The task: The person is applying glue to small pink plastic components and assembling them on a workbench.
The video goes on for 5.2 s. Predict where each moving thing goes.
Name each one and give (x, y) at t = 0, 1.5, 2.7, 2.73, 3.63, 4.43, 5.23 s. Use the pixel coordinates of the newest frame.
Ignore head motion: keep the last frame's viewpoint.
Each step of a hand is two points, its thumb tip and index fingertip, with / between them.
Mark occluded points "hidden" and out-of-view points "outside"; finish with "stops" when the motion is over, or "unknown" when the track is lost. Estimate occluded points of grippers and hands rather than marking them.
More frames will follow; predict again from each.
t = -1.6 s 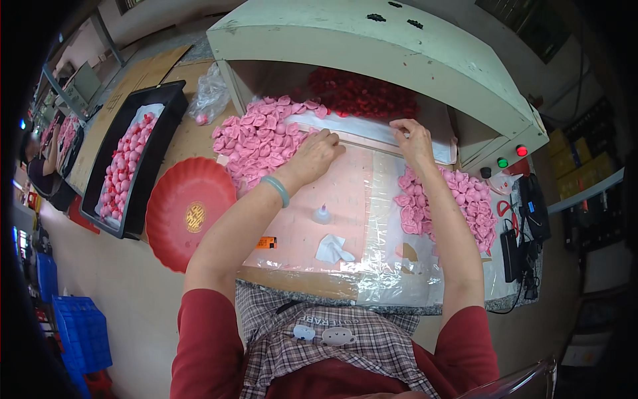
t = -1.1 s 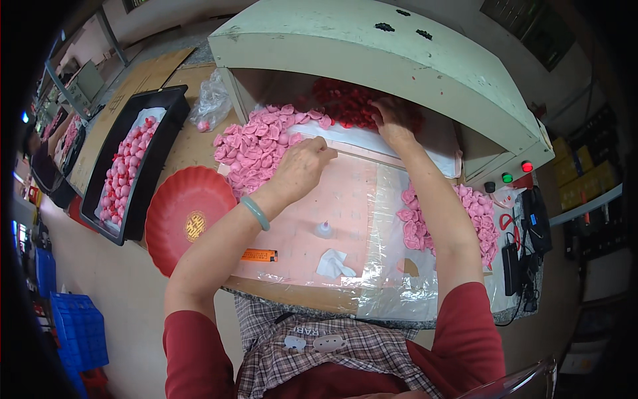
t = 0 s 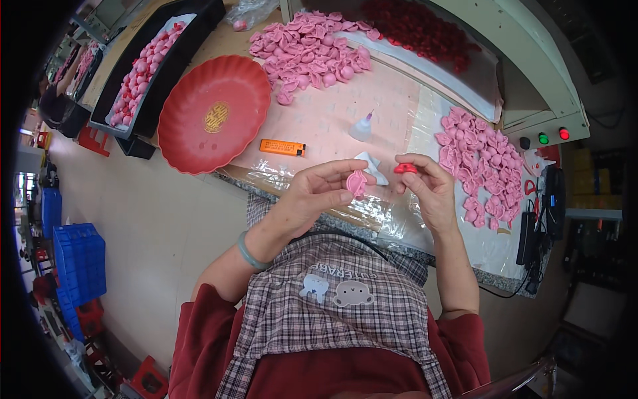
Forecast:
pink plastic shell half: (356, 184) (365, 198) (355, 193) (355, 193) (348, 192) (355, 200) (359, 193)
small red plastic feet piece: (405, 169) (390, 196) (364, 189) (364, 188) (359, 195) (363, 199) (360, 205)
left hand: (354, 194)/(365, 164) (365, 199)/(370, 191) (356, 199)/(355, 186) (356, 199)/(355, 186) (349, 198)/(351, 187) (351, 203)/(351, 197) (353, 210)/(356, 178)
right hand: (404, 176)/(397, 160) (396, 193)/(395, 185) (377, 187)/(370, 192) (377, 187)/(370, 191) (358, 203)/(360, 193) (359, 207)/(357, 199) (360, 213)/(367, 193)

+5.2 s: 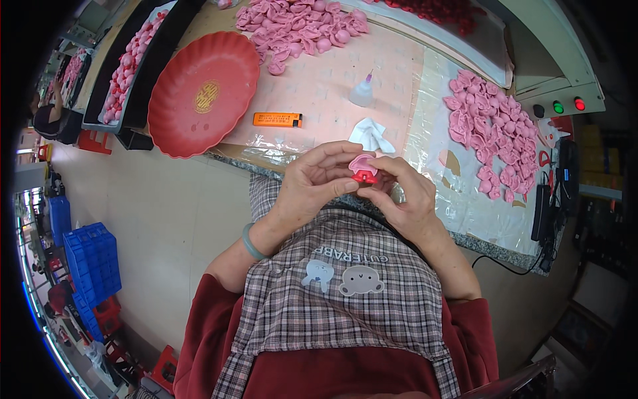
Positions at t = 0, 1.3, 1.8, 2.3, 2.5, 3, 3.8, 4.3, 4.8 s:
pink plastic shell half: (363, 163) (345, 146) (348, 147) (368, 163) stops
small red plastic feet piece: (365, 177) (348, 157) (346, 160) (364, 176) (363, 176) (366, 178) stops
glue bottle with purple nozzle: (362, 92) (362, 92) (396, 105) (427, 154) (425, 157) (421, 175) (415, 175) stops
left hand: (356, 182)/(358, 147) (340, 164)/(341, 132) (335, 159)/(349, 130) (354, 176)/(370, 144) (355, 177)/(371, 146) (357, 180)/(370, 148) stops
right hand: (365, 186)/(372, 162) (374, 115)/(383, 81) (397, 114)/(395, 88) (420, 164)/(431, 125) (425, 161)/(438, 117) (425, 181)/(447, 130) (412, 183)/(435, 135) (408, 184)/(433, 137) (414, 183)/(434, 137)

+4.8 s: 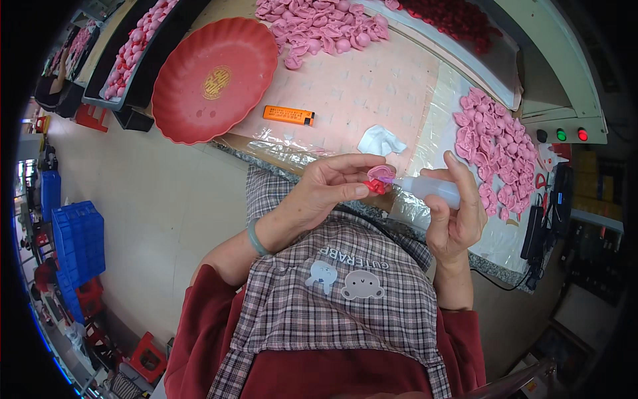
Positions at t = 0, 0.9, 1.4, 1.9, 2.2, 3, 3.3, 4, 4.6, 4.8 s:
pink plastic shell half: (381, 174) (382, 176) (380, 175) (378, 174) (377, 172) (375, 168) (375, 167) (374, 166) stops
small red plastic feet piece: (376, 187) (376, 188) (376, 187) (375, 186) (375, 184) (372, 181) (372, 179) stops

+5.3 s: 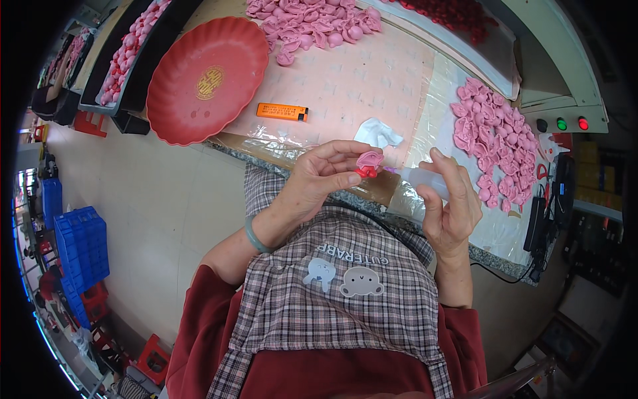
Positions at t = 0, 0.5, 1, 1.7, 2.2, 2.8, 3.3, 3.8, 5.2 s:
pink plastic shell half: (370, 160) (371, 161) (368, 157) (372, 161) (370, 160) (364, 162) (369, 165) (369, 165) (376, 177)
small red plastic feet piece: (367, 173) (368, 174) (366, 170) (367, 173) (364, 171) (358, 173) (362, 176) (362, 175) (373, 190)
glue bottle with purple nozzle: (426, 181) (428, 178) (423, 181) (425, 181) (437, 166) (378, 92) stops
pink plastic shell half: hidden hidden hidden hidden hidden hidden hidden (435, 143) (385, 183)
left hand: (360, 178)/(367, 145) (361, 179)/(368, 148) (358, 173)/(365, 145) (356, 172)/(369, 148) (357, 168)/(369, 147) (353, 171)/(364, 150) (354, 173)/(366, 152) (354, 172)/(367, 151) (369, 190)/(376, 166)
right hand: (417, 183)/(437, 150) (420, 179)/(442, 146) (415, 181)/(431, 148) (420, 181)/(435, 146) (434, 165)/(445, 137) (381, 107)/(385, 84) (461, 150)/(465, 141) (440, 146)/(440, 147) (391, 193)/(392, 175)

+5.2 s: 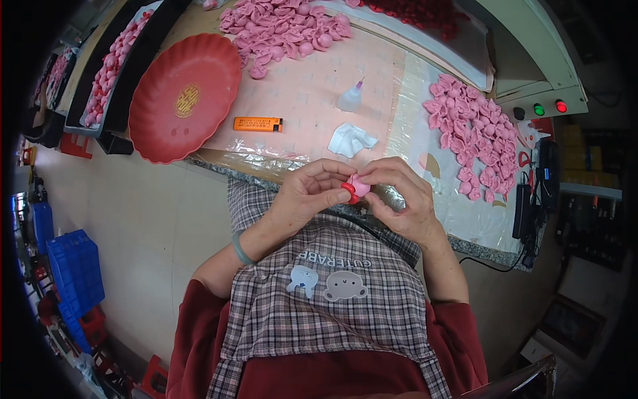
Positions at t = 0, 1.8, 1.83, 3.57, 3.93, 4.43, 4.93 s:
pink plastic shell half: (352, 181) (345, 171) (344, 171) (329, 167) (332, 170) stops
small red plastic feet piece: (350, 194) (345, 179) (344, 179) (328, 171) (333, 174) stops
pink plastic shell half: (361, 186) (358, 177) (358, 177) (344, 172) (347, 176) stops
left hand: (346, 194)/(351, 170) (337, 179)/(349, 162) (336, 179)/(347, 162) (333, 182)/(339, 155) (339, 186)/(345, 163) stops
right hand: (368, 195)/(367, 178) (350, 187)/(357, 163) (350, 187)/(358, 162) (351, 180)/(352, 165) (352, 181)/(356, 171) stops

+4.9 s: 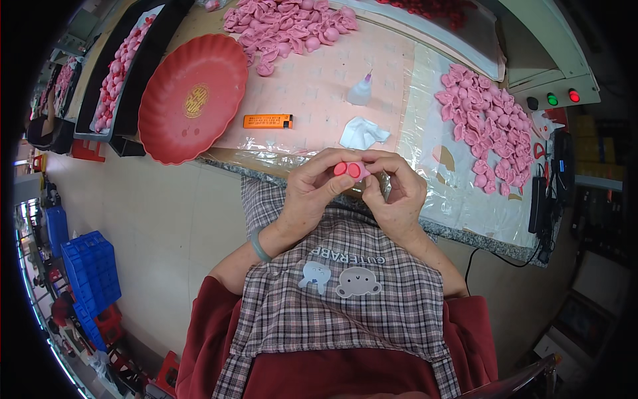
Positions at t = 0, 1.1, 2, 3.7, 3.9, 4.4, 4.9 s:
small red plastic feet piece: (347, 170) (349, 172) (360, 175) (369, 184) stops
left hand: (353, 180)/(359, 160) (351, 181)/(337, 148) (358, 183)/(347, 163) (359, 185)/(356, 177) stops
right hand: (369, 177)/(369, 166) (358, 182)/(357, 152) (358, 180)/(359, 153) (365, 185)/(366, 166) stops

